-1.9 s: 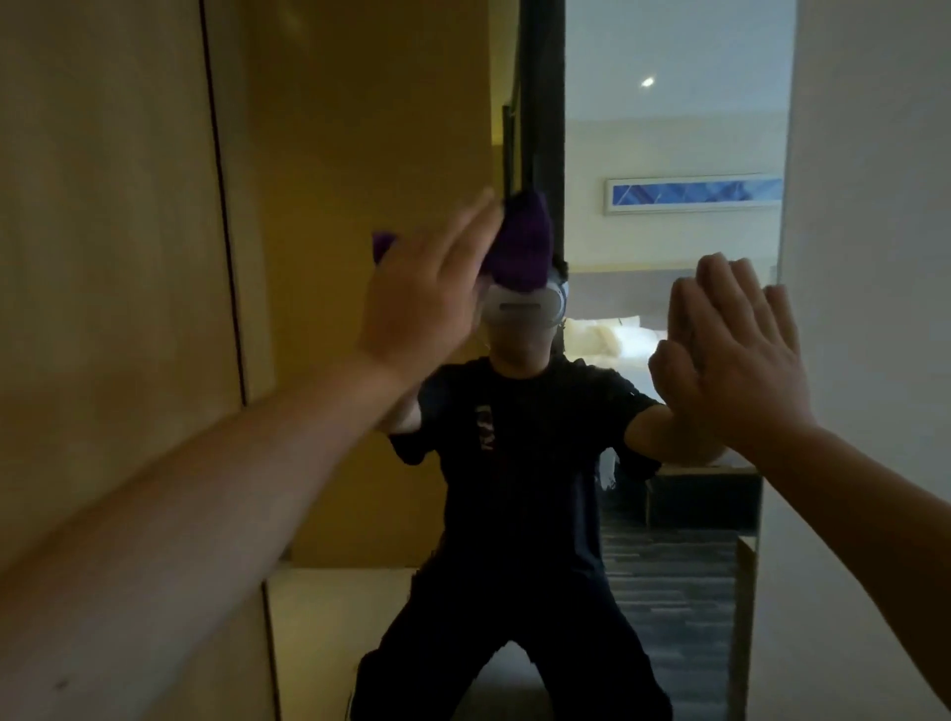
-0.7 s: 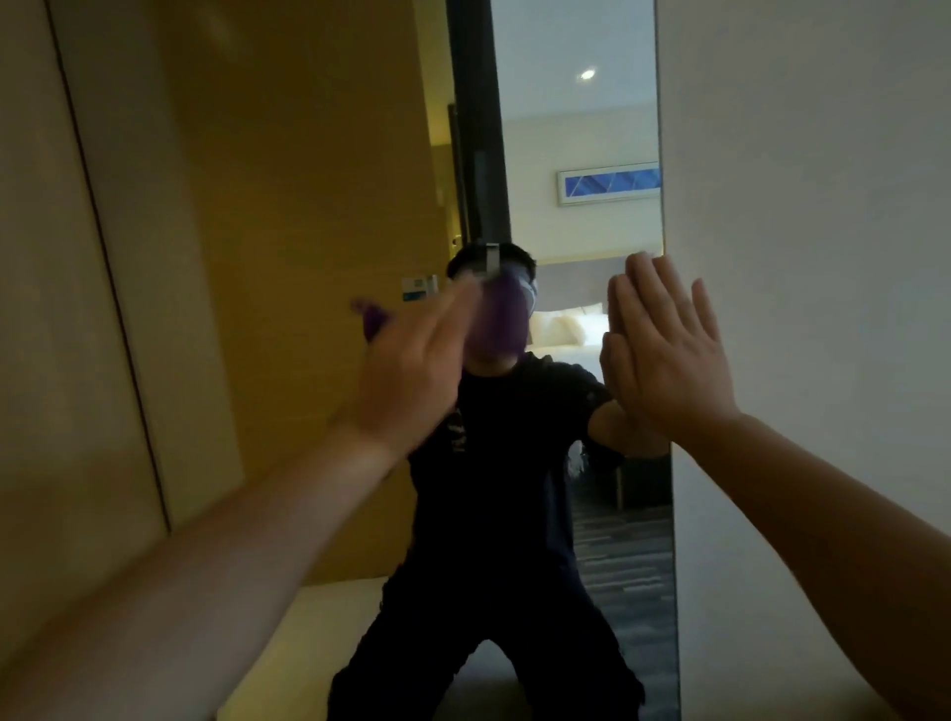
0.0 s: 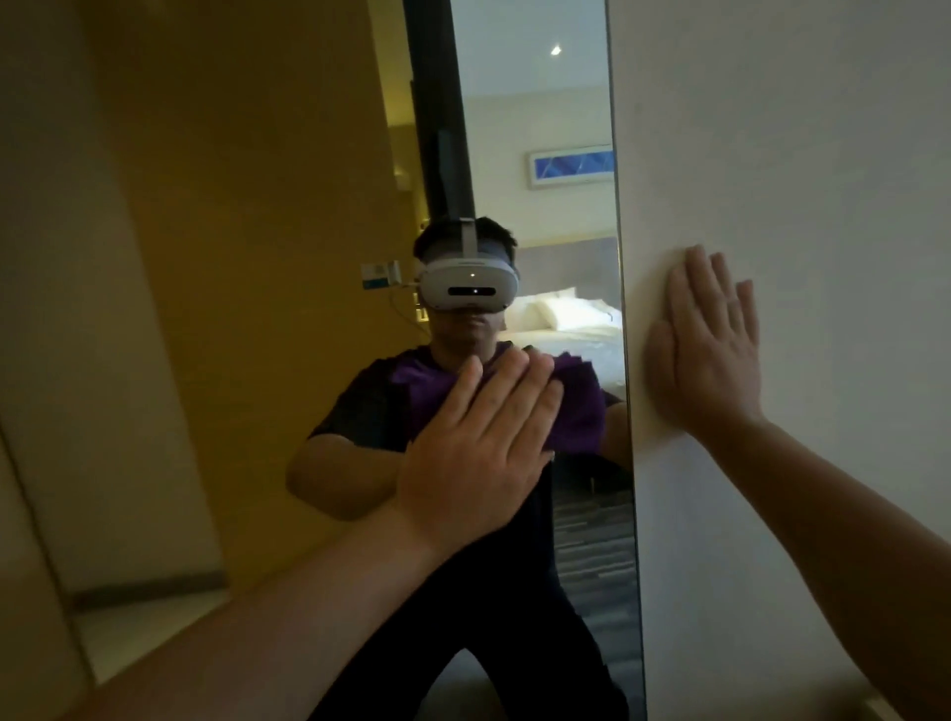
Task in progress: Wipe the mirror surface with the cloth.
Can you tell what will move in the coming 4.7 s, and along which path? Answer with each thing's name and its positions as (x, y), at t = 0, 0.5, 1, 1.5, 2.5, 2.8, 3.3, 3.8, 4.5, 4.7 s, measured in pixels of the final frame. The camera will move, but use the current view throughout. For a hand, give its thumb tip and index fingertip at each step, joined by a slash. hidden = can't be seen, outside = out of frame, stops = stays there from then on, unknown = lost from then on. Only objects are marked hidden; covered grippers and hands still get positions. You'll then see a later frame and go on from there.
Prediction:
purple cloth: (502, 404) (503, 327) (576, 185) (584, 534) (167, 523) (203, 698) (189, 712) (317, 513) outside outside
left hand: (544, 437)/(545, 371) (516, 322)/(525, 278) (619, 212)/(618, 138) (604, 569)/(627, 515) (195, 519)/(186, 483) outside/(237, 662) (207, 709)/(221, 670) (320, 507)/(344, 486) outside outside
right hand: (667, 316)/(686, 264) (662, 320)/(697, 258) (669, 318)/(697, 258) (670, 320)/(696, 261) (407, 561)/(413, 496) (406, 559)/(412, 496) (425, 562)/(414, 502) (474, 524)/(469, 469) (464, 534)/(473, 471) (476, 548)/(484, 480)

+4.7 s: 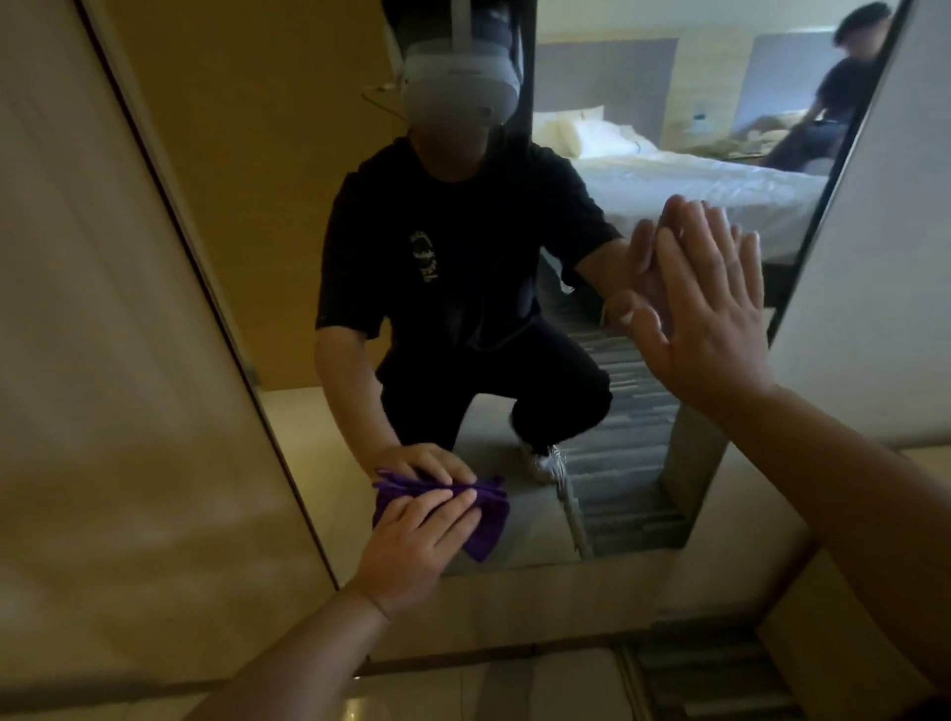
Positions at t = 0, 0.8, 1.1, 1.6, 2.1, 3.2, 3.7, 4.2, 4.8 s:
purple cloth: (441, 514) (557, 339) (547, 479) (701, 269) (648, 418) (690, 429) (619, 541) (411, 440) (391, 584)
left hand: (452, 521)/(475, 500) (567, 351)/(594, 320) (548, 486)/(575, 461) (717, 267)/(719, 246) (660, 431)/(686, 403) (701, 437)/(730, 415) (626, 555)/(646, 526) (410, 441)/(434, 421) (385, 595)/(411, 565)
right hand: (637, 294)/(668, 219) (712, 293)/(727, 238) (717, 296)/(728, 240) (828, 263)/(847, 205) (802, 267)/(842, 212) (805, 265)/(831, 216) (802, 324)/(823, 273) (604, 454)/(605, 413) (597, 459)/(603, 412)

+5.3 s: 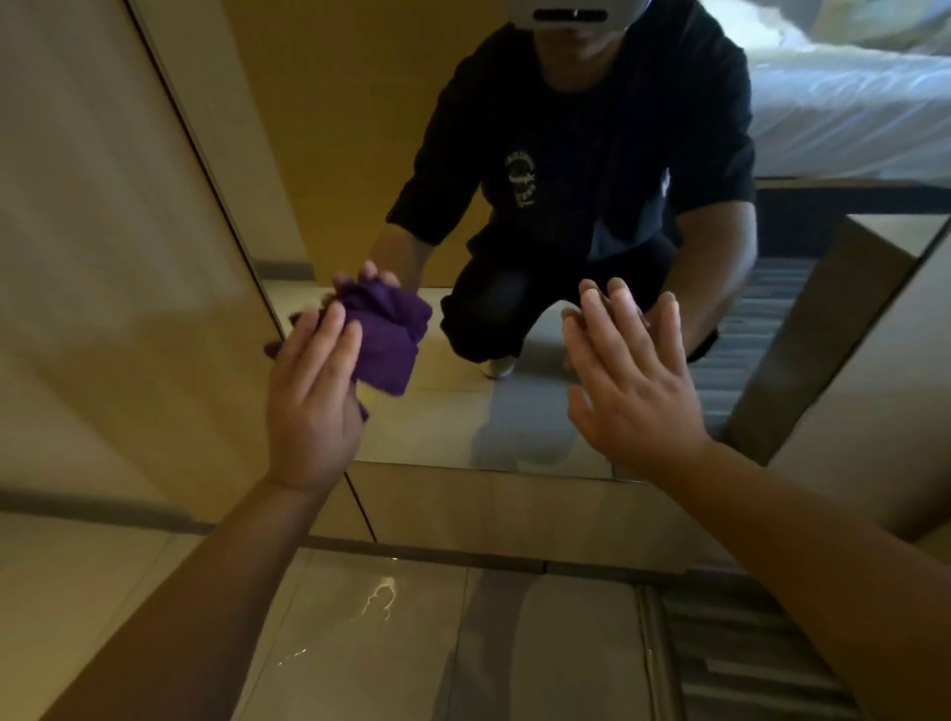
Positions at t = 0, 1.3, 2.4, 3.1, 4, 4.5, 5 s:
purple cloth: (354, 349) (532, 385) (623, 362) (592, 491) (643, 486) (798, 345) (711, 481)
left hand: (342, 358)/(345, 321) (536, 398)/(563, 372) (630, 372)/(663, 346) (592, 496)/(625, 474) (651, 497)/(682, 482) (813, 348)/(834, 318) (711, 487)/(750, 476)
right hand: (583, 367)/(577, 306) (677, 372)/(665, 318) (757, 363)/(752, 305) (759, 362)/(753, 303) (839, 329)/(849, 273) (897, 393)/(918, 328) (873, 383)/(913, 330)

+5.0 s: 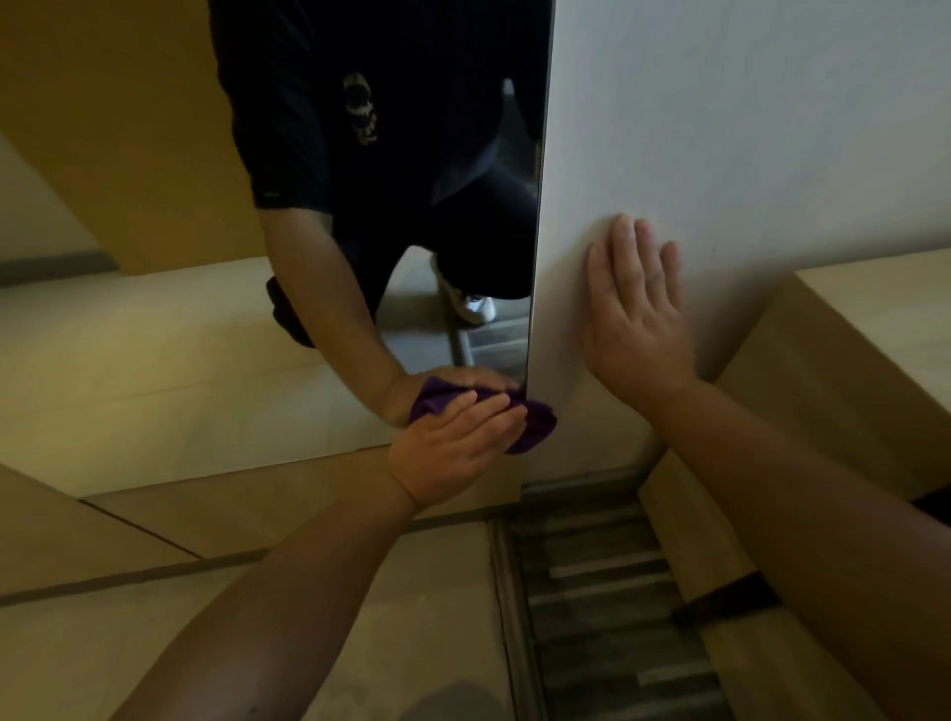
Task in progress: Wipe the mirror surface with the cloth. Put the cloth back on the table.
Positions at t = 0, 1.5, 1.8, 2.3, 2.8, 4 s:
purple cloth: (484, 421) hidden hidden hidden hidden outside

